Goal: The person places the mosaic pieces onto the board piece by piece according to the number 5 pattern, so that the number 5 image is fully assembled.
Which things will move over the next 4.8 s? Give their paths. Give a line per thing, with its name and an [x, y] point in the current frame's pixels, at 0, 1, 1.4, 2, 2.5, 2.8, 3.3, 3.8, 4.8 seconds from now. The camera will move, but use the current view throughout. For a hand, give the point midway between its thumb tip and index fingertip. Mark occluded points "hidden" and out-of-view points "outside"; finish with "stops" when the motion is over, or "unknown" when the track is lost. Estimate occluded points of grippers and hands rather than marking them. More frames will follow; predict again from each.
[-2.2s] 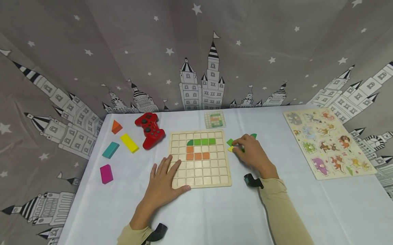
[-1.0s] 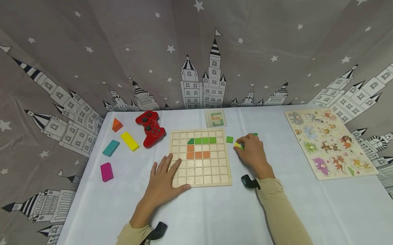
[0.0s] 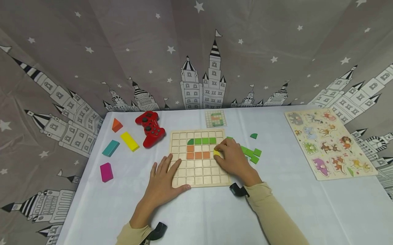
green square tile: [257, 152] [257, 152] [257, 152] [257, 152] [257, 152] [257, 151] [250, 148] [217, 161] [215, 162]
right hand: [208, 153] [205, 154] [232, 149] [251, 153] [252, 153] [251, 152] [243, 150] [209, 161] [209, 163]

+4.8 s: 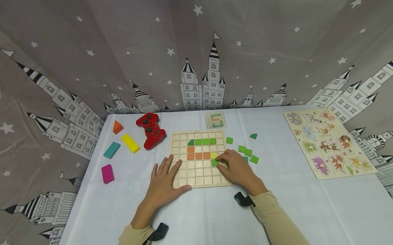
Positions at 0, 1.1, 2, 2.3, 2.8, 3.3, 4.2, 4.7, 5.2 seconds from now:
green square tile: [254, 160] [256, 156] [235, 159] [221, 165] [217, 168] stops
right hand: [209, 164] [248, 158] [226, 160] [213, 166] [208, 169] [209, 169] [215, 168] [239, 160] [237, 158]

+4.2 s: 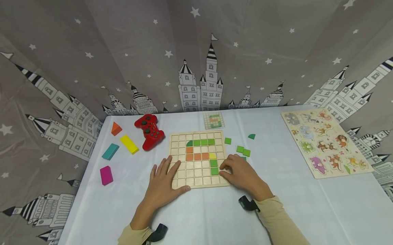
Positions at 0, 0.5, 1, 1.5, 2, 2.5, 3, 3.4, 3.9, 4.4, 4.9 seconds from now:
dark green quarter-circle tile: [243, 159] [243, 159] [242, 159] [232, 164] [217, 179] stops
green square tile: [247, 152] [247, 152] [247, 152] [247, 152] [247, 152] [247, 152] [247, 152] [247, 152] [246, 153] [235, 155] [206, 179]
right hand: [213, 171] [236, 163] [234, 161] [224, 165] [209, 179] [207, 180] [208, 180] [223, 163] [239, 153] [226, 156] [199, 179]

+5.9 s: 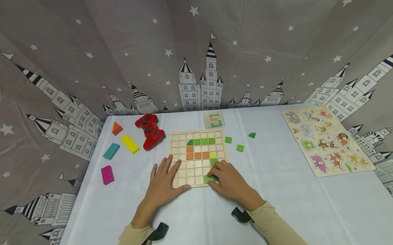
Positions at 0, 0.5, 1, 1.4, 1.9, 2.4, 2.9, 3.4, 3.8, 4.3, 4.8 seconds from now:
green square tile: [240, 148] [240, 148] [240, 149] [216, 161] [199, 179] stops
dark green quarter-circle tile: [252, 135] [252, 135] [252, 135] [252, 135] [252, 135] [252, 135] [252, 135] [254, 136] [254, 136] [255, 137] [244, 141]
right hand: [201, 179] [231, 152] [233, 150] [208, 163] [192, 179] stops

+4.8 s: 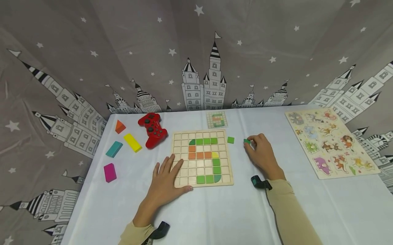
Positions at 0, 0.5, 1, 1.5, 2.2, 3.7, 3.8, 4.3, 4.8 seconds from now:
dark green quarter-circle tile: [247, 142] [204, 167] [192, 179] stops
right hand: [238, 142] [195, 167] [183, 179] [185, 181] [185, 180] [225, 141] [224, 140] [217, 145] unknown

